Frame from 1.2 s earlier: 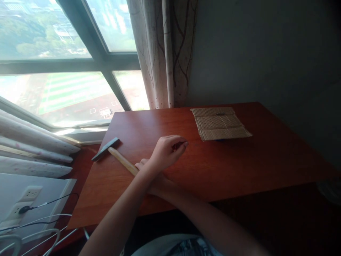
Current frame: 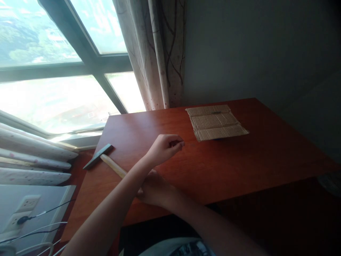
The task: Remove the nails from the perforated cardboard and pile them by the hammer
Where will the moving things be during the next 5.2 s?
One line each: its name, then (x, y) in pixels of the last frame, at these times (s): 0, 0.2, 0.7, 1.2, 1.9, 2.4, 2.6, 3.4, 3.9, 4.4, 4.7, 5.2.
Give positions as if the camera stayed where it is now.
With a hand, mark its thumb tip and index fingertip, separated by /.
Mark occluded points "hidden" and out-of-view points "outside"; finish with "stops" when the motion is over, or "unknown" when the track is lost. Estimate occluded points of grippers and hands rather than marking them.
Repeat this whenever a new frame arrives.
perforated cardboard: (215, 122) (215, 122) (214, 123) (212, 124) (179, 125) (161, 126) (161, 126) (160, 127) (160, 127) (158, 126) stops
left hand: (182, 144)/(183, 147) (181, 135)/(181, 137) (197, 123)/(200, 125) (200, 124)/(204, 127) (169, 130)/(172, 129) (151, 134)/(153, 131) (150, 133)/(152, 130) (154, 117)/(157, 115) (159, 115)/(161, 116) (144, 95)/(141, 96) (146, 134)/(141, 136) (118, 128)/(118, 127)
right hand: (133, 188)/(132, 184) (178, 164)/(174, 160) (255, 126)/(246, 128) (233, 118)/(227, 123) (197, 117)/(194, 122) (180, 118)/(177, 123) (181, 115)/(178, 121) (160, 122)/(166, 112) (159, 120)/(165, 113) (159, 120)/(165, 112) (159, 121)/(166, 112) (161, 123)/(166, 112)

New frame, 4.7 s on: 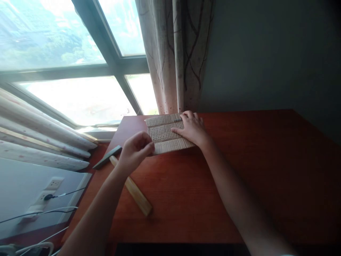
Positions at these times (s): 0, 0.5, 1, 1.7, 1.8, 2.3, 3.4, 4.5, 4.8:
left hand: (155, 143)/(149, 144) (129, 130)/(129, 128) (149, 124)/(147, 119) (144, 159)/(144, 149) (143, 162)/(143, 151) (137, 163)/(137, 154) (135, 156)/(133, 156) (171, 113)/(171, 114) (171, 111)/(171, 112)

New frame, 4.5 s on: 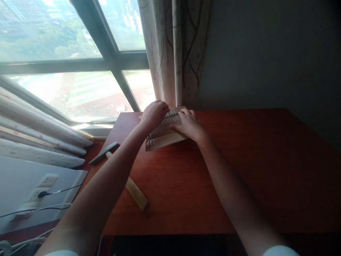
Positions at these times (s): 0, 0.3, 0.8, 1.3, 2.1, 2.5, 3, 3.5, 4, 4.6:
metal nail: hidden hidden (165, 115) (142, 119) (132, 154) stops
metal nail: hidden hidden hidden hidden hidden hidden (165, 115) (169, 108) (136, 123) (133, 154)
left hand: (169, 110)/(168, 111) (168, 108)/(169, 109) (165, 113)/(167, 113) (141, 122)/(142, 121) (131, 153)/(131, 153) (134, 137)/(135, 135) (167, 118)/(167, 115) (164, 104)/(166, 105) (137, 118)/(135, 117) (132, 149)/(130, 149)

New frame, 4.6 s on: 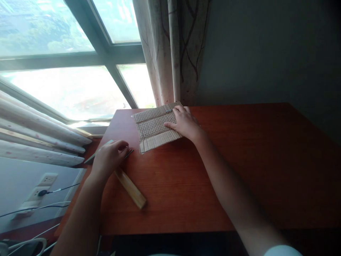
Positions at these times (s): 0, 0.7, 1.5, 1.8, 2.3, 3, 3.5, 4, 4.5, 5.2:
metal nail: hidden hidden hidden (166, 106) (135, 112) (126, 151) (125, 152) hidden hidden hidden
metal nail: hidden hidden hidden hidden hidden hidden hidden hidden (157, 89) (126, 151)
left hand: (128, 147)/(127, 148) (146, 115)/(147, 114) (165, 109)/(166, 110) (163, 102)/(164, 103) (132, 108)/(131, 110) (125, 144)/(125, 144) (149, 114)/(150, 113) (170, 110)/(172, 111) (149, 83)/(151, 83) (127, 148)/(128, 144)

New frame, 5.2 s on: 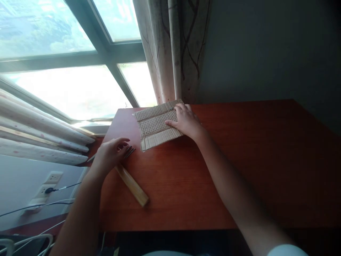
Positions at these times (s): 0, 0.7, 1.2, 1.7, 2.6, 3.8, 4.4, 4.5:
metal nail: hidden hidden hidden (167, 107) (124, 137) hidden hidden hidden
metal nail: hidden hidden hidden hidden hidden hidden (166, 96) (160, 88)
left hand: (129, 147)/(129, 143) (146, 116)/(148, 114) (169, 110)/(170, 109) (164, 103)/(166, 104) (125, 137)/(125, 133) (169, 110)/(169, 109) (163, 91)/(165, 92) (155, 83)/(156, 84)

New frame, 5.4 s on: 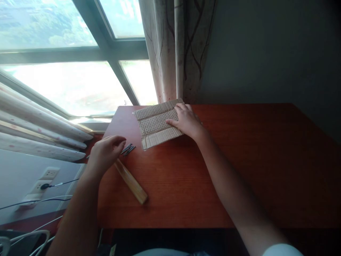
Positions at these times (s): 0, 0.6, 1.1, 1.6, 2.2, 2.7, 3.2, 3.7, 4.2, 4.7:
perforated cardboard: (162, 123) (163, 124) (162, 123) (162, 123) (162, 123) (154, 122) (138, 117) stops
metal nail: hidden hidden (174, 104) (122, 104) (136, 154) (136, 154) (136, 162) (137, 170) (138, 178) (134, 149)
left hand: (125, 143)/(126, 141) (167, 111)/(168, 110) (174, 102)/(175, 103) (119, 97)/(121, 94) (127, 144)/(126, 143) (123, 144)/(125, 143) stops
right hand: (167, 121)/(173, 110) (166, 120)/(173, 111) (167, 119)/(173, 110) (166, 119)/(173, 110) (167, 120)/(173, 110) (157, 120)/(166, 110) (140, 113)/(151, 107) (135, 131)/(138, 127) (138, 190)/(141, 180) (133, 154)/(133, 156)

